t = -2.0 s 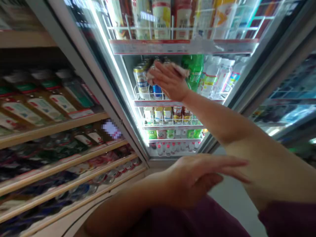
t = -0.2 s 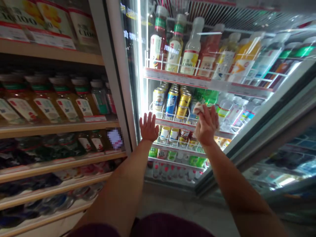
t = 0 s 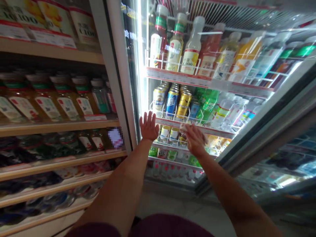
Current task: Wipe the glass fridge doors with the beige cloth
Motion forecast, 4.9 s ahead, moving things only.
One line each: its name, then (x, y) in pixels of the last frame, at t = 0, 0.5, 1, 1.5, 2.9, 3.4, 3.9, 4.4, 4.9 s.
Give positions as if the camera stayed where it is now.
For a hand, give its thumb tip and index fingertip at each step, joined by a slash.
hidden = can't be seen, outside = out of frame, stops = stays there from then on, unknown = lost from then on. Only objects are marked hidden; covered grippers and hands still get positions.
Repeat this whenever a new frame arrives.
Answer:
beige cloth: (192, 133) (175, 126) (175, 150) (199, 151) (203, 130) (193, 120) (182, 114) (176, 93) (190, 61)
right hand: (189, 136)/(182, 131) (170, 127)/(162, 119) (176, 152)/(167, 149) (199, 154)/(192, 151) (199, 132)/(194, 126) (189, 124)/(182, 117) (179, 120)/(172, 112) (172, 100)/(163, 91) (185, 78)/(175, 65)

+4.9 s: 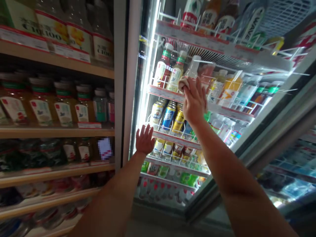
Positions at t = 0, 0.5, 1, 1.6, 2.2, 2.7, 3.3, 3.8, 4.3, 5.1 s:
beige cloth: (190, 87) (220, 78) (220, 84) (218, 70) (185, 79) (210, 82) (268, 90) (245, 108) (226, 125) (227, 127)
left hand: (154, 137)/(153, 127) (154, 137)/(153, 127) (158, 100)/(158, 85) (161, 94)/(161, 78) (162, 94)/(161, 77) stops
right hand: (185, 99)/(177, 88) (218, 86)/(211, 76) (213, 91)/(207, 80) (207, 83)/(203, 69) (182, 84)/(169, 75) (207, 88)/(198, 82) (256, 104)/(258, 88) (240, 116)/(236, 103) (224, 129)/(218, 120) (220, 134)/(215, 125)

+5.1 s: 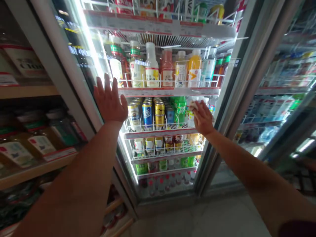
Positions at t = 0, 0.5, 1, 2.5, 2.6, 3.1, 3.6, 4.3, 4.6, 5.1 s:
beige cloth: (198, 107) (177, 124) (160, 119) (189, 112) (198, 104) (190, 135) (163, 138) (166, 126) (164, 139) (191, 142)
left hand: (125, 96)/(115, 78) (126, 96)/(116, 80) (127, 96)/(116, 80) (125, 95)/(115, 80) (125, 95)/(115, 81) (128, 127)/(122, 114) stops
right hand: (195, 116)/(188, 109) (175, 128)/(166, 126) (157, 123)/(148, 122) (185, 118)/(179, 115) (194, 112)/(190, 106) (188, 138)/(183, 134) (163, 141)/(152, 138) (164, 133)/(155, 129) (166, 140)/(157, 139) (190, 143)/(183, 142)

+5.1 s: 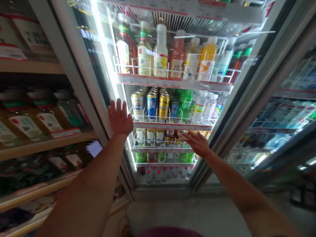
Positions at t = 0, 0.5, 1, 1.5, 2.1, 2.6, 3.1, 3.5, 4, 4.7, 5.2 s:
beige cloth: (192, 138) (210, 143) (206, 132) (188, 136) (177, 106) (172, 128) (161, 131) (153, 126) (143, 114) (147, 70) (165, 15)
left hand: (132, 115)/(125, 102) (132, 115)/(125, 101) (133, 115)/(125, 101) (132, 115)/(125, 102) (131, 115)/(126, 102) (130, 132)/(125, 122) (131, 134)/(126, 124) (130, 134)/(125, 124) (129, 134)/(123, 126) (117, 95)/(120, 86) (116, 42)/(114, 21)
right hand: (190, 139)/(184, 137) (203, 145)/(209, 134) (203, 136)/(203, 126) (186, 138)/(177, 134) (176, 118)/(168, 110) (169, 133)/(162, 129) (159, 137)/(151, 132) (151, 134)/(142, 128) (139, 123)/(131, 117) (148, 82)/(134, 73) (161, 42)/(147, 24)

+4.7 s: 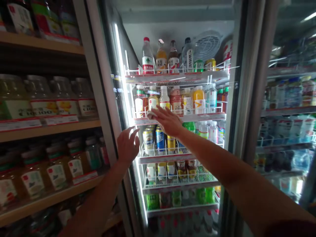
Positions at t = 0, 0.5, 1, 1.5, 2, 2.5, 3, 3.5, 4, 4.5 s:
beige cloth: (159, 115) (168, 86) (187, 79) (209, 85) (201, 91) (199, 100) (200, 109) (180, 101) (185, 101) (194, 101)
left hand: (137, 136)/(139, 129) (139, 104)/(139, 94) (144, 96)/(137, 85) (157, 101)/(155, 87) (160, 106)/(161, 94) (161, 106)/(161, 95) (159, 106)/(161, 94) (160, 106)/(162, 95) (156, 111)/(158, 99) (153, 122)/(155, 109)
right hand: (160, 123)/(150, 119) (167, 98)/(158, 91) (181, 91)/(175, 82) (206, 94)/(200, 84) (201, 99)/(194, 91) (201, 107)/(194, 99) (200, 115)/(193, 108) (180, 106)/(173, 99) (184, 110)/(180, 103) (189, 111)/(184, 102)

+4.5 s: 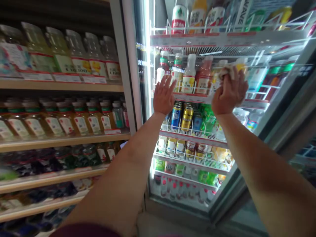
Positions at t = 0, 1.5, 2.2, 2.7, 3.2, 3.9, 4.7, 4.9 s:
beige cloth: (228, 75) (195, 107) (227, 105) (258, 101) (255, 103) (206, 108) (186, 117) (173, 143)
left hand: (170, 95)/(176, 81) (159, 109)/(159, 98) (159, 109)/(159, 97) (160, 109)/(159, 97) (160, 109)/(159, 97) (160, 109)/(160, 97) (161, 125)/(160, 115) (161, 128)/(160, 118)
right hand: (216, 88)/(214, 76) (191, 114)/(183, 107) (215, 116)/(213, 105) (243, 113)/(245, 101) (245, 114)/(245, 102) (200, 118)/(195, 108) (179, 124)/(172, 116) (171, 145)/(164, 142)

